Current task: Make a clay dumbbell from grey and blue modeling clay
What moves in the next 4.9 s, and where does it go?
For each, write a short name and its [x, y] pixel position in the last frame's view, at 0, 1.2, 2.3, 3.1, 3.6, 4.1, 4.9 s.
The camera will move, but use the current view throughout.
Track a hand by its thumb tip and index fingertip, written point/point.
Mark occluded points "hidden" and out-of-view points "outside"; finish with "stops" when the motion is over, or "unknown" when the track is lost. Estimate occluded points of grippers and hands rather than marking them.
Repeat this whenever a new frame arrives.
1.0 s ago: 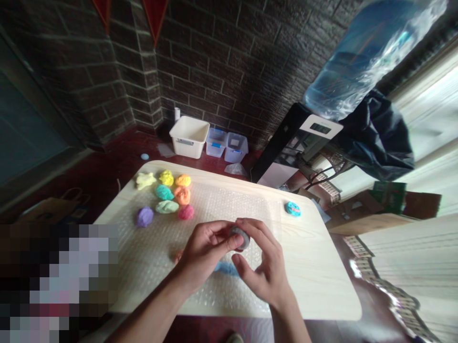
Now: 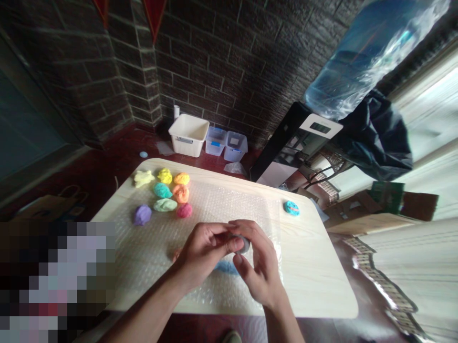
grey clay disc: [242, 243] [241, 238] [242, 236] [238, 238] [240, 236] stops
left hand: [248, 246]/[248, 234] [249, 244]/[247, 231] [248, 242]/[247, 227] [244, 237]/[244, 225] [249, 242]/[245, 224] [245, 236]/[242, 223] [246, 236]/[241, 223]
right hand: [234, 254]/[229, 232] [239, 258]/[236, 227] [238, 259]/[239, 224] [234, 256]/[236, 220] [248, 251]/[240, 225] [235, 252]/[233, 221] [249, 246]/[239, 224]

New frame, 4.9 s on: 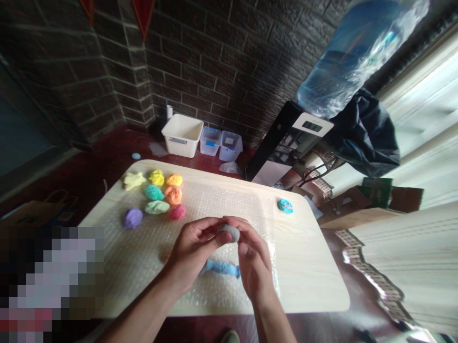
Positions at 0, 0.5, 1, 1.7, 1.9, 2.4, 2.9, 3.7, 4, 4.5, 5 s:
left hand: [238, 236]/[234, 223] [232, 229]/[232, 221] [236, 235]/[236, 231] [234, 229]/[232, 218] [235, 232]/[235, 221] [238, 239]/[227, 213] [236, 232]/[236, 221] [237, 232]/[234, 224] [240, 236]/[233, 224] [236, 234]/[235, 227] [239, 235]/[234, 221]
right hand: [240, 246]/[231, 223] [225, 251]/[229, 217] [227, 252]/[225, 224] [228, 251]/[229, 219] [229, 250]/[229, 219] [243, 244]/[233, 223] [238, 248]/[233, 221] [234, 249]/[229, 222] [242, 243]/[230, 224] [230, 247]/[225, 224] [235, 246]/[226, 224]

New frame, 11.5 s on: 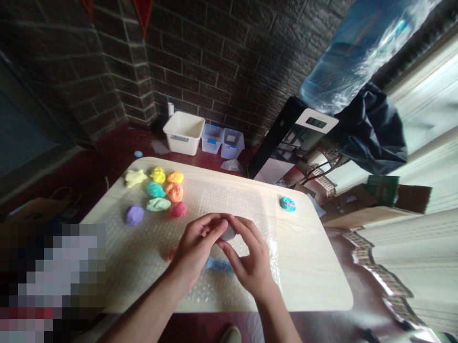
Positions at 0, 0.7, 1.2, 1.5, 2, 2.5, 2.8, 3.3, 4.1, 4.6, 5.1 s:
grey clay disc: [228, 231] [228, 230] [231, 233] [232, 232] [232, 228] [232, 231] [241, 245] [243, 251] [244, 253] [251, 247] [257, 244]
left hand: [231, 221]/[231, 217] [234, 225]/[227, 223] [236, 227]/[234, 220] [236, 226]/[235, 225] [232, 223]/[230, 218] [232, 225]/[229, 218] [240, 238]/[234, 220] [244, 247]/[238, 223] [246, 256]/[238, 224] [220, 218]/[224, 212] [220, 218]/[226, 218]
right hand: [226, 243]/[228, 217] [224, 244]/[232, 211] [222, 245]/[230, 212] [225, 243]/[233, 210] [227, 240]/[237, 211] [225, 243]/[232, 221] [222, 253]/[227, 234] [220, 262]/[227, 246] [222, 265]/[225, 249] [231, 246]/[234, 242] [235, 240]/[243, 242]

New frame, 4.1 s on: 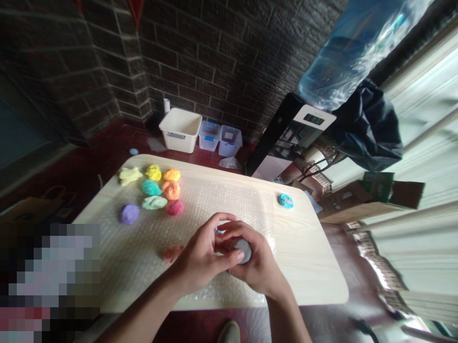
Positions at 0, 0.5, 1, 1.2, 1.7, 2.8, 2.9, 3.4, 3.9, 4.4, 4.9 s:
grey clay disc: [242, 251] [249, 244] [255, 241] [255, 242] [253, 240] [251, 245] [251, 244] [252, 244] [239, 228] [238, 254] [240, 251]
left hand: [244, 254]/[236, 221] [217, 215]/[222, 210] [218, 216]/[224, 216] [219, 216]/[224, 217] [219, 216]/[224, 219] [221, 217]/[225, 221] [221, 218]/[225, 222] [221, 219]/[226, 224] [234, 227]/[234, 237] [235, 252]/[236, 253] [240, 251]/[233, 253]
right hand: [220, 263]/[222, 247] [229, 244]/[232, 239] [233, 238]/[241, 239] [232, 239]/[241, 241] [230, 239]/[235, 240] [228, 243]/[235, 244] [229, 242]/[236, 244] [229, 242]/[236, 244] [225, 239]/[234, 216] [219, 271]/[218, 249] [223, 261]/[225, 250]

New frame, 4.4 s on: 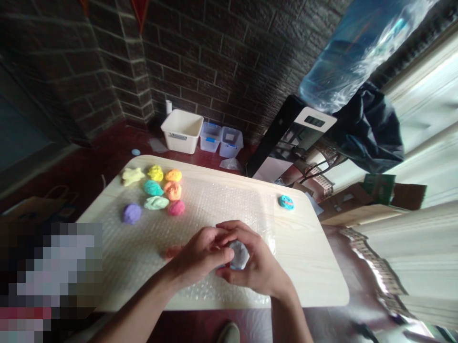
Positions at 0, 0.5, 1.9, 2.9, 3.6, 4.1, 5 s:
grey clay disc: [238, 254] [241, 251] [249, 248] [269, 221] [262, 214] stops
blue clay rod with grey end: [220, 263] [220, 263] [220, 263] [220, 263] [228, 254] [226, 247] [227, 248]
left hand: [236, 253]/[236, 253] [241, 251]/[234, 253] [207, 214]/[218, 229] [226, 237]/[224, 243] [224, 257]/[228, 260] [232, 248]/[233, 249] [228, 251]/[234, 247]
right hand: [219, 272]/[219, 249] [224, 261]/[226, 250] [230, 249]/[236, 249] [268, 218]/[267, 211] [258, 217]/[260, 207] [261, 219]/[261, 222] [264, 217]/[262, 211]

